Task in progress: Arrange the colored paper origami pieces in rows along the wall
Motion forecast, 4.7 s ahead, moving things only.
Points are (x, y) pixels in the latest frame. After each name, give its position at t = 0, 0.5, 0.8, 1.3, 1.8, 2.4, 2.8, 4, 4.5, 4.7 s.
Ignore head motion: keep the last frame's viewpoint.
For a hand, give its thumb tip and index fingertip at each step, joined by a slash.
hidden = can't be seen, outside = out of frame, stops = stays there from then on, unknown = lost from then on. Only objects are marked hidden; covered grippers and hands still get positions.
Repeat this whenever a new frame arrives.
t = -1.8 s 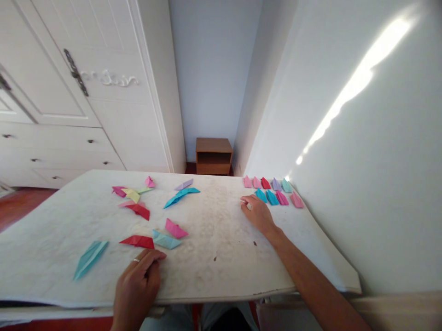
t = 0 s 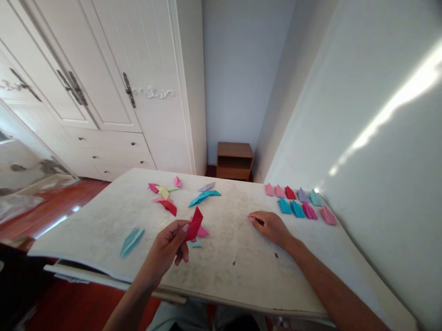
red origami boat: (195, 224) (205, 222) (215, 228) (202, 222) (179, 238) stops
magenta origami boat: (153, 188) (153, 188) (153, 188) (153, 188) (153, 188) (155, 190) (156, 193) (252, 199) (267, 203) (269, 202)
left hand: (190, 226)/(192, 229) (201, 225)/(201, 225) (206, 228)/(204, 227) (197, 226)/(193, 228) (165, 235)/(166, 231) (155, 187)/(147, 190) (157, 188)/(152, 186) (254, 190)/(248, 190) (268, 194)/(268, 193) (269, 192)/(268, 194)
right hand: (251, 218)/(247, 218) (252, 218)/(248, 218) (252, 217)/(248, 217) (252, 218)/(249, 217) (253, 221)/(250, 218) (252, 223)/(250, 219) (252, 222)/(250, 219) (250, 227)/(244, 225) (249, 230)/(245, 230) (248, 229)/(243, 229)

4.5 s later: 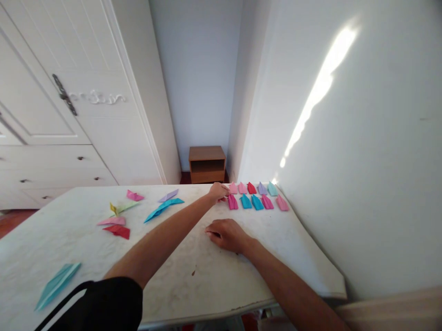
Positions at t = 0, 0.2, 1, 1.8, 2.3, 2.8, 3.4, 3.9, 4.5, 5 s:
light teal origami boat: (57, 285) (57, 285) (57, 285) (57, 285) (57, 285) (46, 288) (121, 244) (115, 256) (141, 237) (211, 217)
left hand: (230, 194)/(231, 193) (231, 192)/(231, 194) (199, 226)/(205, 224) (136, 294)/(148, 286) (129, 293)/(137, 295) (129, 292)/(143, 283) (105, 275)/(128, 265) (115, 266)/(123, 278) (135, 270)/(141, 273) (142, 265)/(147, 268)
right hand: (210, 235)/(207, 236) (209, 234)/(206, 235) (210, 235)/(206, 236) (155, 239)/(154, 236) (60, 286)/(18, 298) (57, 291)/(37, 275) (122, 244)/(125, 238) (115, 247)/(118, 257) (134, 237)/(146, 233) (211, 210)/(217, 214)

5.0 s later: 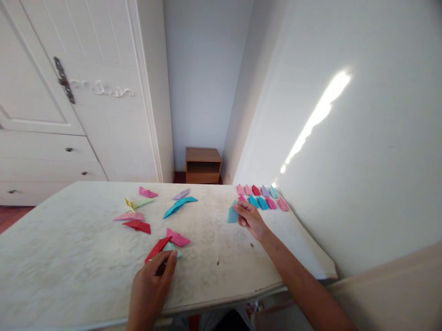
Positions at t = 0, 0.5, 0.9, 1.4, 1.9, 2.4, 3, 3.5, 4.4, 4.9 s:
red origami boat: (157, 248) (157, 248) (157, 248) (157, 248) (157, 248) (157, 248) (157, 248) (161, 247) (141, 247) (204, 230)
light teal origami boat: (233, 212) (246, 203) (229, 197) (230, 196) (230, 195) (234, 197) stops
left hand: (177, 254)/(176, 259) (178, 255)/(179, 258) (177, 259)/(179, 263) (177, 261)/(178, 264) (176, 262)/(179, 266) (177, 261)/(179, 264) (178, 261)/(180, 264) (155, 252)/(158, 255) (145, 257)/(139, 257) (217, 235)/(207, 240)
right hand: (234, 206)/(236, 211) (244, 196)/(244, 199) (228, 191)/(230, 193) (232, 189)/(231, 189) (225, 209)/(227, 203) (226, 211)/(232, 201) (227, 214)/(231, 203) (228, 213)/(228, 205) (219, 229)/(215, 230) (219, 232)/(215, 232)

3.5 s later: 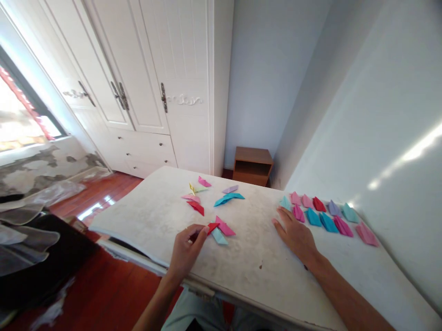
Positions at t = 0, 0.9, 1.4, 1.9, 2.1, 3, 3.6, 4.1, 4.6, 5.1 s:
red origami boat: (210, 228) (198, 221) (251, 226) (329, 234) (337, 227) (361, 253) (372, 257) (371, 249) stops
left hand: (208, 229)/(209, 233) (203, 230)/(198, 228) (266, 235)/(254, 236) (331, 226)/(320, 234) (343, 231)/(334, 230) (359, 249)/(355, 250) (383, 264)/(365, 256) (380, 258)/(361, 235) (323, 275)/(318, 268) (203, 243)/(198, 249)
right hand: (276, 219)/(277, 210) (265, 231)/(259, 231) (264, 234)/(260, 233) (271, 248)/(268, 245) (271, 252)/(270, 251) (273, 260)/(269, 251) (271, 254)/(266, 248) (273, 258)/(269, 252) unknown

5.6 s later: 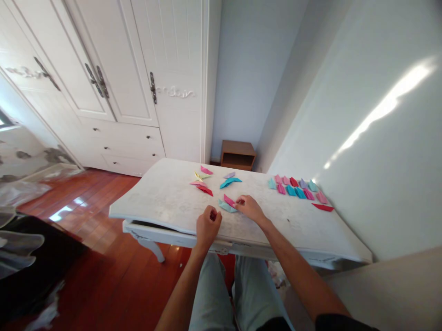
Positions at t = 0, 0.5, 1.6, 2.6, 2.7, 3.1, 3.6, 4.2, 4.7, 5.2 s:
pink origami boat: (230, 201) (243, 195) (266, 212) (305, 203) (305, 203) (301, 201) stops
pale blue origami boat: (227, 207) (227, 207) (227, 207) (227, 207) (227, 207) (227, 207) (227, 207) (228, 207) (233, 216) (236, 218)
left hand: (219, 213)/(216, 217) (221, 213)/(217, 217) (260, 209)/(257, 210) (264, 215)/(262, 218) (264, 215)/(262, 218) (264, 216)/(262, 218) (264, 218)/(261, 219) (229, 207)/(225, 201) (229, 206)/(226, 203) (236, 214)/(228, 209)
right hand: (234, 205)/(237, 204) (243, 202)/(245, 203) (275, 213)/(271, 215) (316, 207)/(314, 203) (313, 209)/(313, 203) (302, 208)/(304, 202) (307, 209)/(307, 202) (311, 210)/(315, 222) stops

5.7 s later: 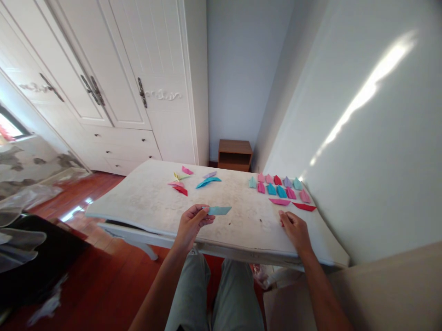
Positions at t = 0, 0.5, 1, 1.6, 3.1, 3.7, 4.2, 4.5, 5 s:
pale blue origami boat: (218, 211) (247, 201) (259, 197) stops
yellow origami boat: (177, 177) (177, 177) (177, 177) (177, 177) (177, 177) (186, 176) (213, 205) (227, 210) (266, 215)
left hand: (209, 209)/(208, 208) (240, 199)/(239, 199) (253, 194)/(252, 194) (255, 196)/(251, 192) (198, 206)/(194, 211) (197, 206)/(193, 211) (197, 204)/(192, 209) stops
right hand: (281, 212)/(284, 225) (282, 211)/(283, 224) (282, 211)/(283, 223) (281, 211)/(284, 224) (179, 181)/(183, 178) (187, 179)/(190, 180) (219, 205)/(222, 203) (235, 212)/(238, 209) (278, 214)/(278, 210)

